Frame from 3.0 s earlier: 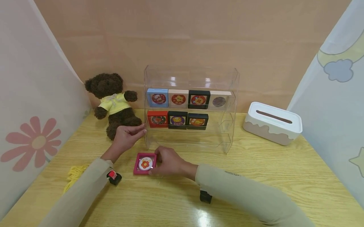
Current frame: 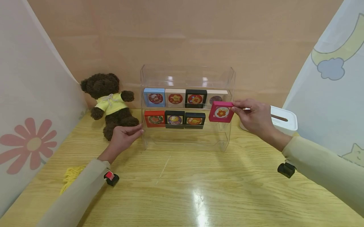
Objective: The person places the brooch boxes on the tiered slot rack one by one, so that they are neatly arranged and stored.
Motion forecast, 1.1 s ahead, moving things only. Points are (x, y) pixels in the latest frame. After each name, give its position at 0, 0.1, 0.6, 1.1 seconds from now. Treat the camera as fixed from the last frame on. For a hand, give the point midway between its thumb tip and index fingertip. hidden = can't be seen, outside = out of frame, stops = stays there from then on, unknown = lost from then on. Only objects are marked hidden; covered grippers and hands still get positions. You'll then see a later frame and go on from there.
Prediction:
right hand: (237, 106) (236, 105) (232, 103) (228, 108)

